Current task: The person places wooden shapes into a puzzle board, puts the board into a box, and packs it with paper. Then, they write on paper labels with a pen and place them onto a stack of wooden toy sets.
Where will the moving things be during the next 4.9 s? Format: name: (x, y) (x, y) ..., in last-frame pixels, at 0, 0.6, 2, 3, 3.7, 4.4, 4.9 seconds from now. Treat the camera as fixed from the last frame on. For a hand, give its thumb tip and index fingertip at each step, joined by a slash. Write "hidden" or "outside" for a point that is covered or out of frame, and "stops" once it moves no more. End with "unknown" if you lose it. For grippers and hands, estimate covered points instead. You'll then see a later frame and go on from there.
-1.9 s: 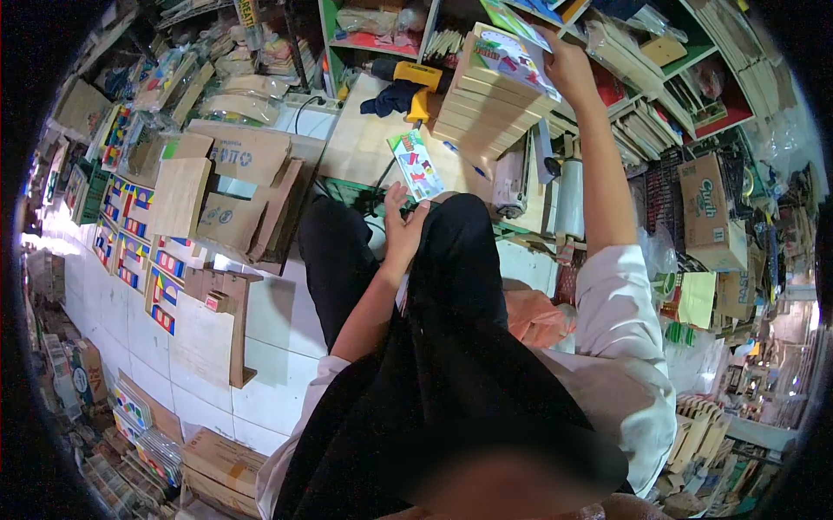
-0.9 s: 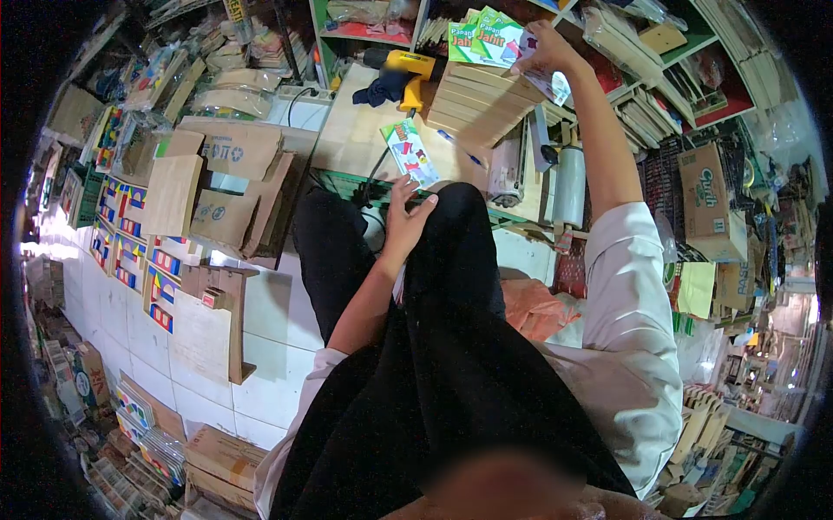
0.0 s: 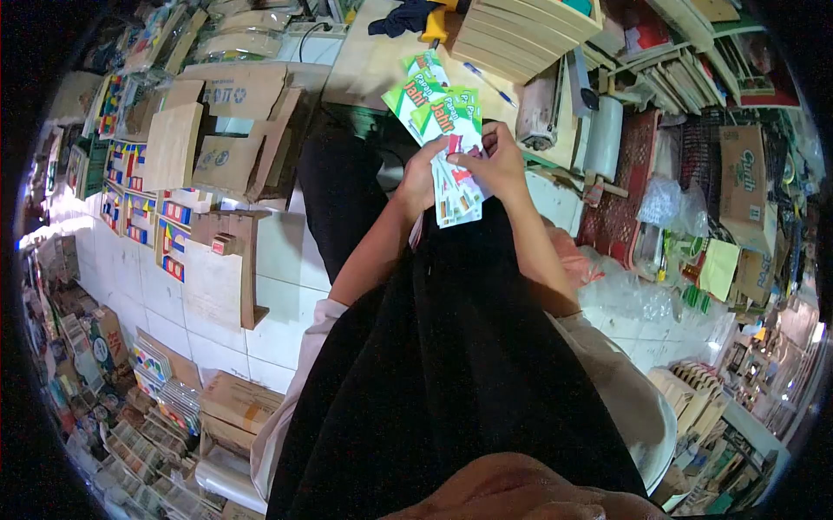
bunch of green and white paper labels: (445, 143) (447, 142) (442, 132) (438, 132) (444, 133) (448, 120) (457, 125)
left hand: (446, 140)/(465, 138) (449, 148)/(450, 134) (446, 140)/(440, 124) (441, 138)/(436, 126) (445, 137)/(445, 126) (428, 134)/(429, 124) (440, 136)/(440, 128)
right hand: (455, 155)/(480, 136) (544, 132)/(548, 113) (511, 120)/(502, 114) (488, 120)/(492, 112) (457, 120)/(466, 123) (533, 93)/(531, 79) (488, 111)/(491, 116)

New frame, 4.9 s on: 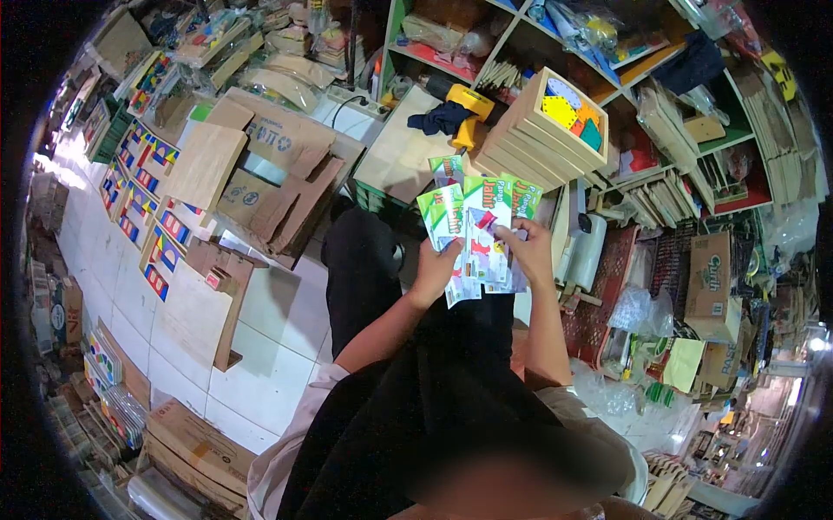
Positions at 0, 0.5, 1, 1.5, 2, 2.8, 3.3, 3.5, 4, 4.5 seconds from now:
bunch of green and white paper labels: (476, 234) (479, 244) (469, 248) (459, 263) (479, 262) (477, 261) (474, 250) (477, 260) (485, 277) (469, 306)
left hand: (460, 241)/(461, 233) (466, 242)/(467, 235) (467, 243)/(468, 234) (462, 256)/(461, 247) (460, 258)/(460, 253) (470, 261)/(472, 257) (471, 258)/(470, 251) (476, 260)/(473, 254) (491, 272)/(472, 249) (470, 269)/(481, 238)
right hand: (505, 227)/(506, 231) (543, 228)/(550, 191) (492, 243)/(489, 236) (480, 255)/(481, 256) (524, 248)/(529, 250) (503, 253)/(504, 248) (534, 246)/(525, 230) (507, 249)/(501, 242) (514, 263)/(530, 229) (479, 301)/(465, 289)

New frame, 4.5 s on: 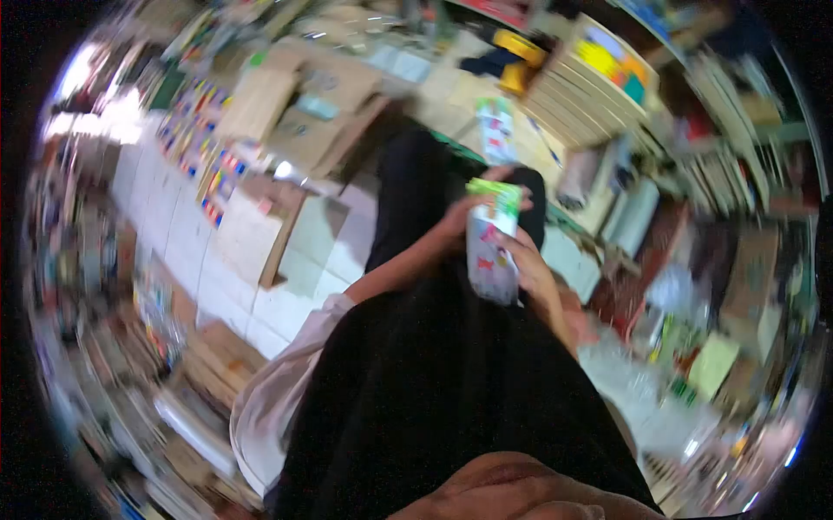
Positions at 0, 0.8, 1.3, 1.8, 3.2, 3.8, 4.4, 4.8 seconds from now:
bunch of green and white paper labels: (493, 240) (475, 192) (469, 176) (580, 97) (617, 65) stops
single green and white paper label: (496, 130) (496, 130) (496, 130) (496, 130) (491, 118) (487, 140) (459, 47) (447, 18)
left hand: (489, 199)/(508, 174) (461, 205)/(442, 141) (457, 202)/(450, 161) (431, 122)/(425, 76) (474, 72)/(463, 60) (472, 68)/(459, 60) (466, 64)/(463, 50) (429, 38)/(416, 34)
right hand: (499, 234)/(489, 222) (504, 207)/(485, 196) (492, 194)/(483, 185) (609, 129)/(617, 109) (493, 144)/(510, 139) (485, 132)/(502, 114) (479, 49)/(493, 35) (473, 30)/(479, 16)

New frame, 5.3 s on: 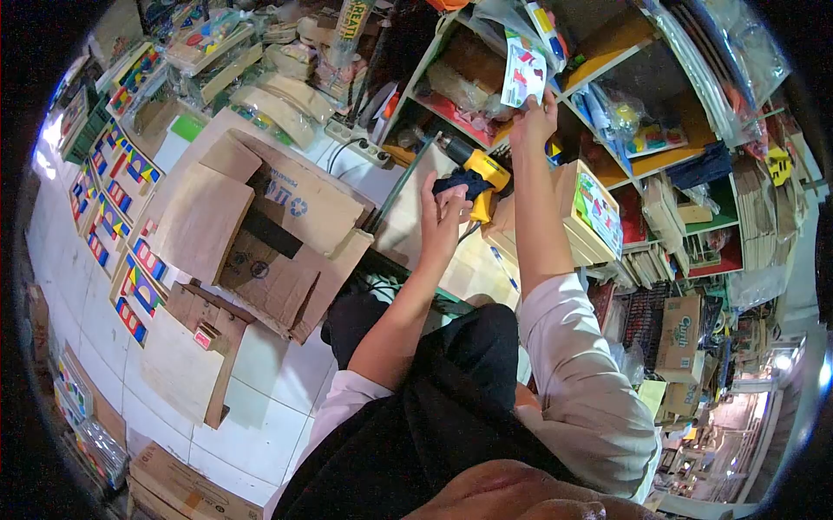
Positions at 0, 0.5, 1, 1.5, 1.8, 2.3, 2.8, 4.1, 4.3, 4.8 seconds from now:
single green and white paper label: (525, 73) (530, 53) (535, 58) (509, 72) (444, 149) (486, 134) (542, 52) hidden hidden hidden
white toy board with colorful shapes: (548, 35) (548, 35) (548, 35) (548, 35) (548, 35) (546, 14) hidden hidden hidden hidden
left hand: (457, 192)/(435, 174) (462, 193)/(440, 175) (470, 195)/(448, 176) (471, 194)/(449, 173) (448, 183)/(437, 166) (482, 170)/(468, 136) (525, 74)/(521, 65) (534, 33)/(534, 15) (533, 38)/(534, 18) (519, 25)/(506, 2)
right hand: (529, 95)/(542, 88) (529, 68)/(537, 66) (528, 66)/(529, 64) (511, 100)/(508, 96) (500, 133)/(505, 120) (556, 36)/(561, 18) (564, 31)/(570, 16) (565, 32)/(570, 18) (565, 34)/(569, 18) (556, 43)/(562, 32)

